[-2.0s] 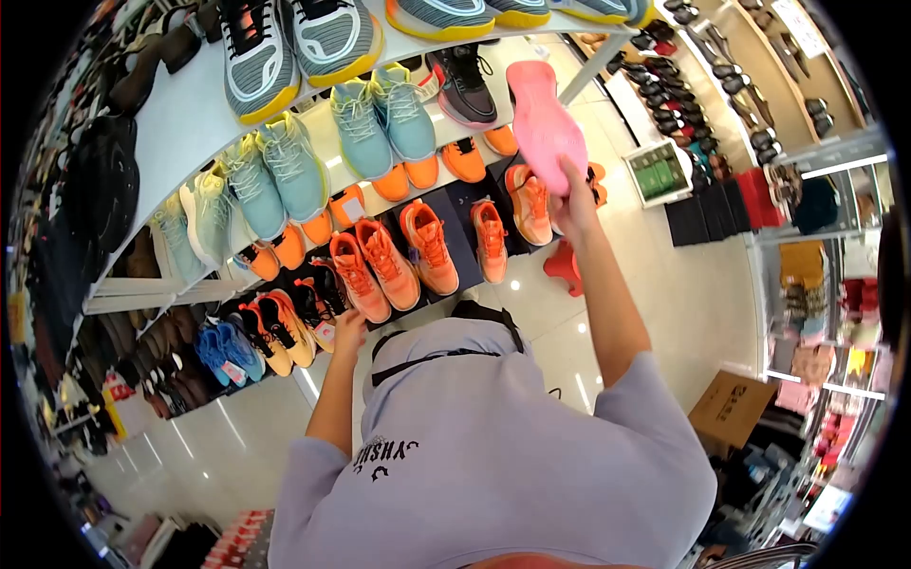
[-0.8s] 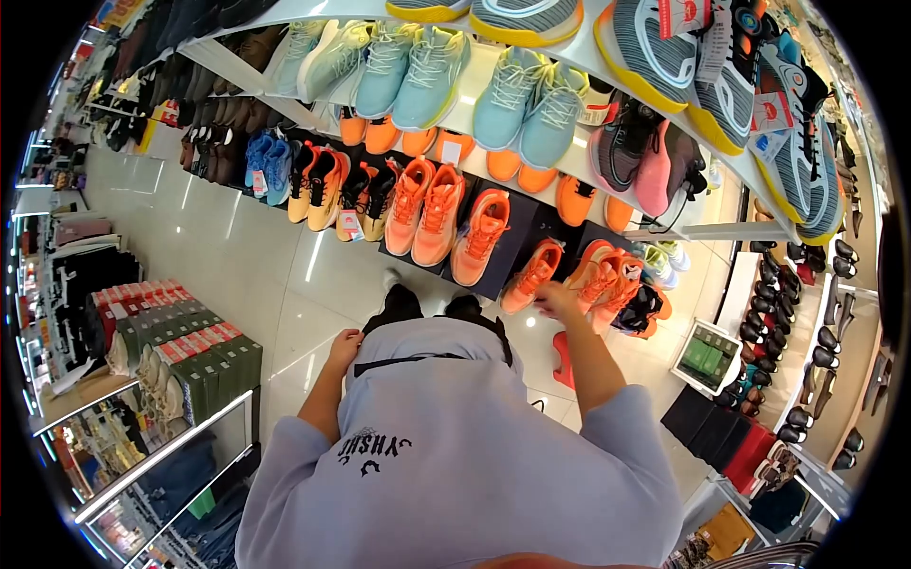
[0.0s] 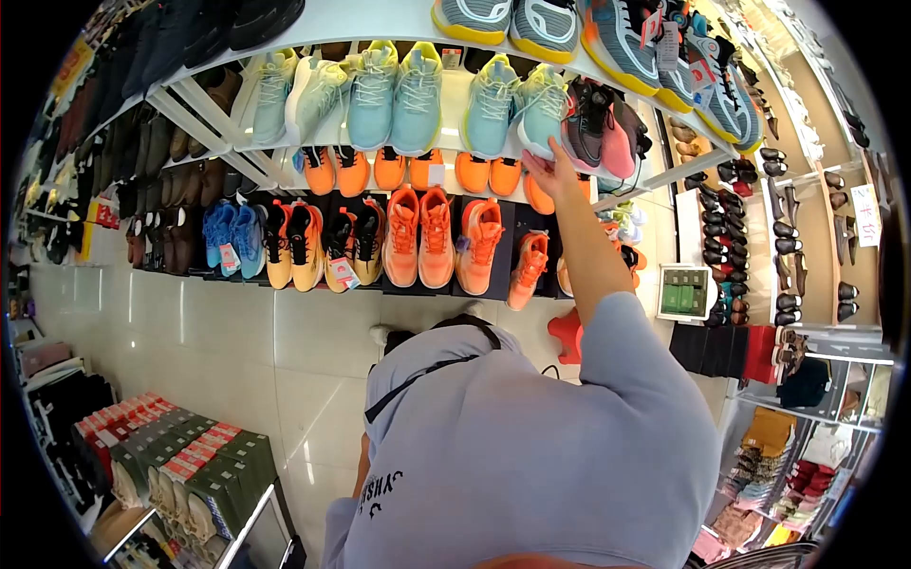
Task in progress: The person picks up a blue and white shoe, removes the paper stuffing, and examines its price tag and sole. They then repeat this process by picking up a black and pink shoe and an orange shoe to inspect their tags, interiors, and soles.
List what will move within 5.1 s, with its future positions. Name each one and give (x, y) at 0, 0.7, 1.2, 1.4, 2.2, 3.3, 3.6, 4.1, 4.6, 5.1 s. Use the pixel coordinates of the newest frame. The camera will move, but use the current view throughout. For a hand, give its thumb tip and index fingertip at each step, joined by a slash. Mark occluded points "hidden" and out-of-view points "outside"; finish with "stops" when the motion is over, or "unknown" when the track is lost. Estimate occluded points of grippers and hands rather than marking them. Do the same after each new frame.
blue and white shoe: (541, 111) (378, 292) (255, 311) (273, 346) (262, 385) (110, 407) (85, 369) (74, 365) (63, 403) (58, 402)
left hand: (371, 424)/(370, 424) (322, 327)/(302, 233) (282, 318)/(232, 319) (310, 340)/(245, 359) (298, 376)/(250, 374) (122, 397)/(107, 401) (92, 364)/(84, 371) (83, 361)/(67, 367) (71, 401)/(60, 406) (67, 400)/(59, 406)
right hand: (550, 141)/(539, 148) (459, 283)/(428, 275) (333, 239)/(329, 208) (281, 338)/(246, 291) (277, 351)/(234, 339) (99, 376)/(87, 366) (91, 356)/(67, 340) (74, 355)/(59, 339) unknown

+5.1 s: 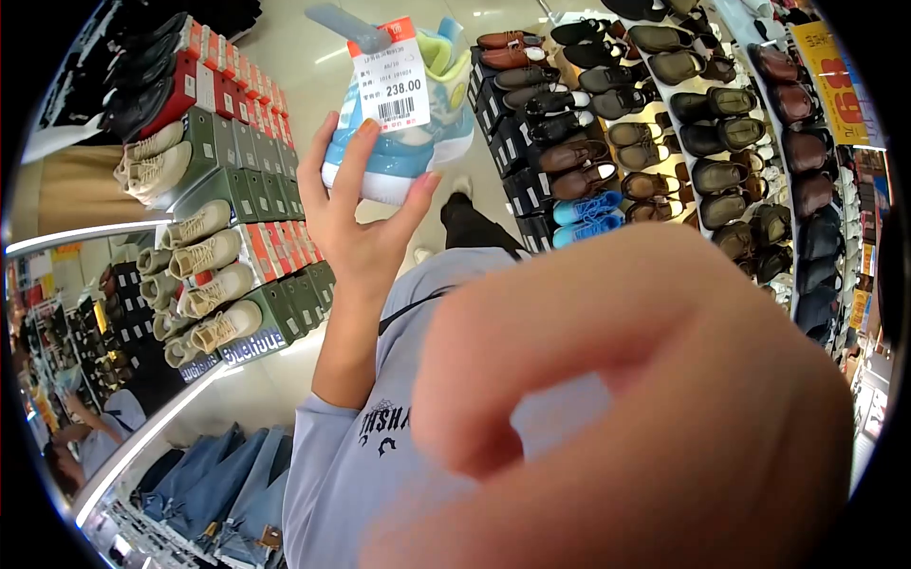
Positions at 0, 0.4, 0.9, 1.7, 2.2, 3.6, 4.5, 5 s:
blue and white shoe: (399, 125) outside outside outside outside outside outside outside
left hand: (429, 177)/(375, 126) (436, 29)/outside outside outside outside outside outside outside
right hand: (536, 535)/(512, 524) outside outside outside outside outside outside outside

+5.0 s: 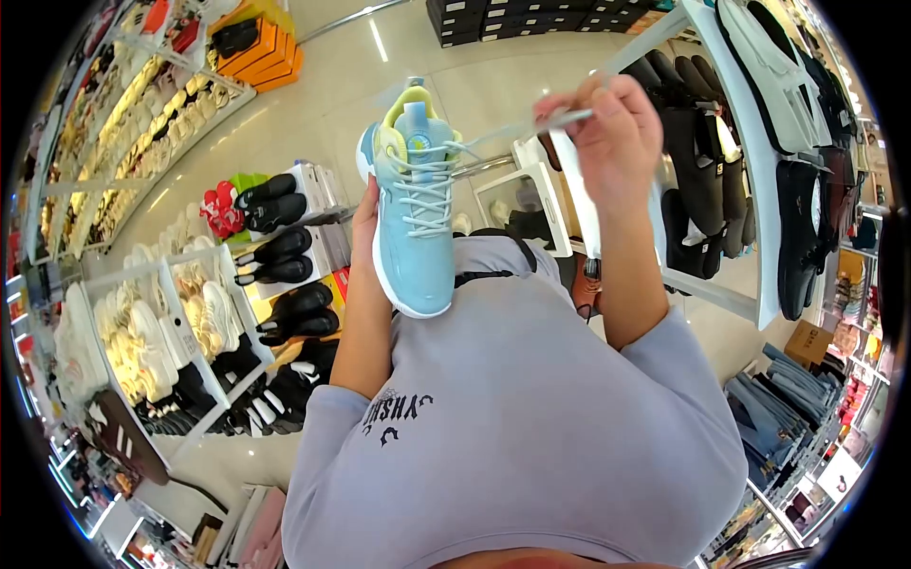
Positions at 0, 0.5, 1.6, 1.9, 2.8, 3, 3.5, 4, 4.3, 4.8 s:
blue and white shoe: (413, 202) (444, 136) (552, 217) (596, 304) (616, 480) (612, 483) (650, 473) (698, 463) (711, 459) (729, 473)
left hand: (366, 178)/(417, 168) (412, 104)/(453, 104) (528, 178)/(565, 196) (573, 274)/(604, 267) (614, 474)/(627, 453) (616, 488)/(622, 462) (664, 469)/(658, 453) (715, 460)/(706, 448) (725, 451)/(718, 440) (740, 466)/(735, 455)
right hand: (597, 91)/(591, 89) (493, 130)/(503, 117) (552, 278)/(597, 256) (561, 379)/(593, 368) (585, 505)/(603, 499) (583, 510)/(593, 503) (630, 494)/(646, 482) (684, 480)/(696, 474) (699, 479)/(708, 477) (713, 495)/(731, 488)

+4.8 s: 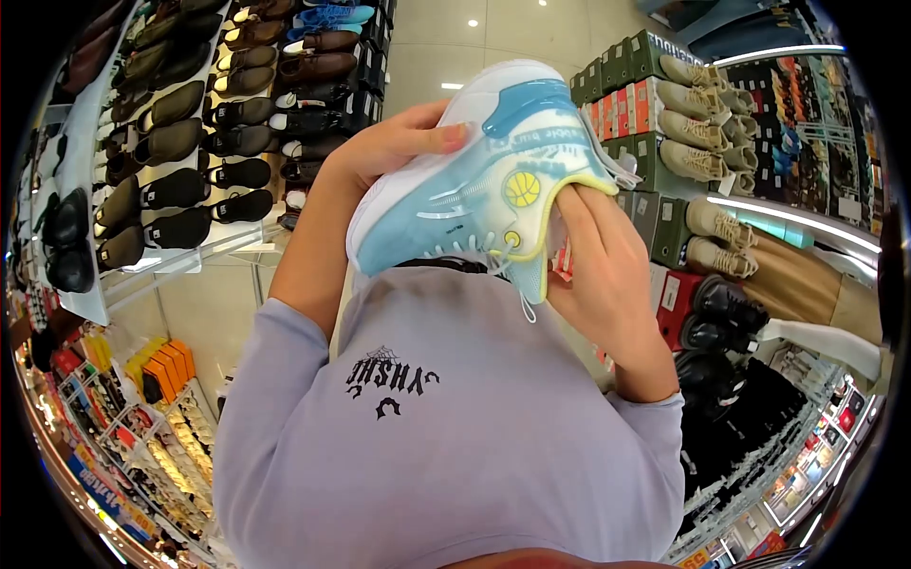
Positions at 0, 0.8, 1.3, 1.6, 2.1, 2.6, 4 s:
blue and white shoe: (481, 182) (486, 74) outside outside outside outside hidden
white paper stuffing: hidden (612, 78) outside outside hidden hidden hidden
left hand: (470, 134)/(488, 116) (448, 30)/(474, 34) outside outside outside unknown
right hand: (544, 258)/(553, 192) (649, 124)/(654, 65) outside outside unknown

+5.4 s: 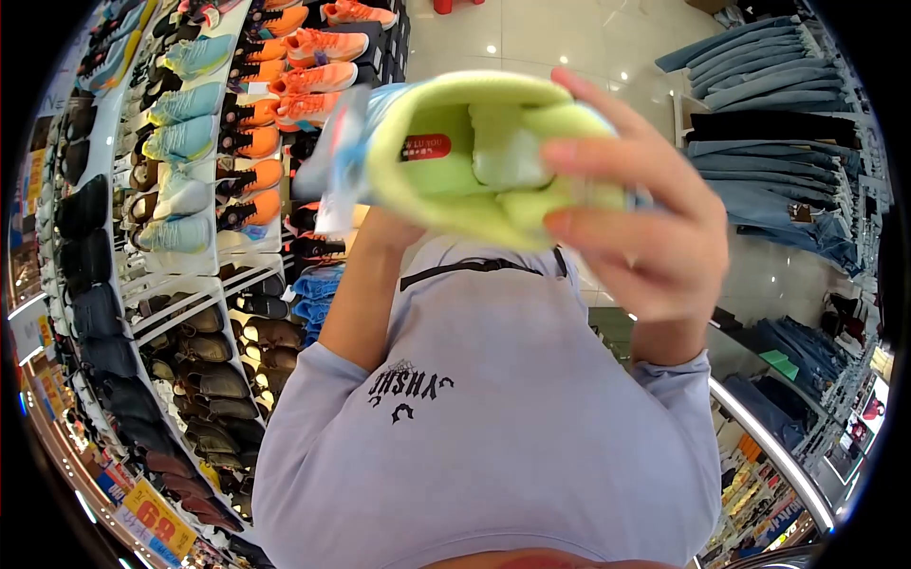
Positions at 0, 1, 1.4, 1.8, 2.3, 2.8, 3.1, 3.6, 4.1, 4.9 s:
blue and white shoe: (470, 156) (396, 24) outside (262, 25) (232, 21) (233, 1) outside outside (243, 10) (341, 58)
left hand: (441, 171)/(440, 104) (391, 37)/outside (312, 21)/outside (245, 34)/(266, 34) (234, 0)/(210, 33) outside/(197, 22) outside/(180, 4) outside outside/(198, 34) (320, 98)/(325, 72)
right hand: (582, 212)/(575, 204) outside outside outside outside outside outside outside outside outside/(294, 18)

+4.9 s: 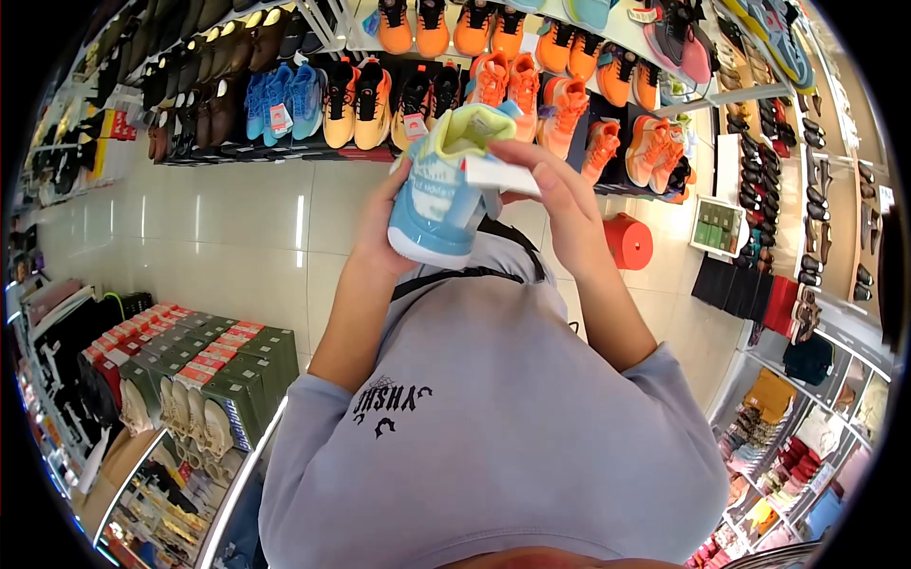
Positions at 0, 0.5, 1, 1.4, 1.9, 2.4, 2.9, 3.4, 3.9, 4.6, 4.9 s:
blue and white shoe: (448, 188) (461, 226) (470, 205) (560, 101) (668, 32) (632, 17) stops
orange shoe: (521, 97) (521, 97) (521, 97) (521, 97) (521, 97) (521, 97) (521, 97) (521, 100) (546, 86) (492, 189) (399, 311)
left hand: (406, 160)/(449, 160) (424, 194)/(464, 201) (431, 185)/(460, 187) (550, 97)/(520, 83) (574, 113)/(560, 111) (493, 316)/(492, 323) (492, 297)/(491, 303) (500, 313)/(498, 319) (492, 313)/(489, 317) (434, 193)/(466, 155) (341, 326)/(367, 239)
right hand: (539, 166)/(494, 152) (542, 167)/(508, 188) (541, 179)/(523, 188) (610, 148)/(600, 134) (686, 63)/(682, 63) (646, 46)/(632, 49) (573, 177)/(573, 181) (523, 86)/(522, 77) (558, 87)/(559, 82) (561, 134)/(530, 123) (504, 119)/(466, 99)

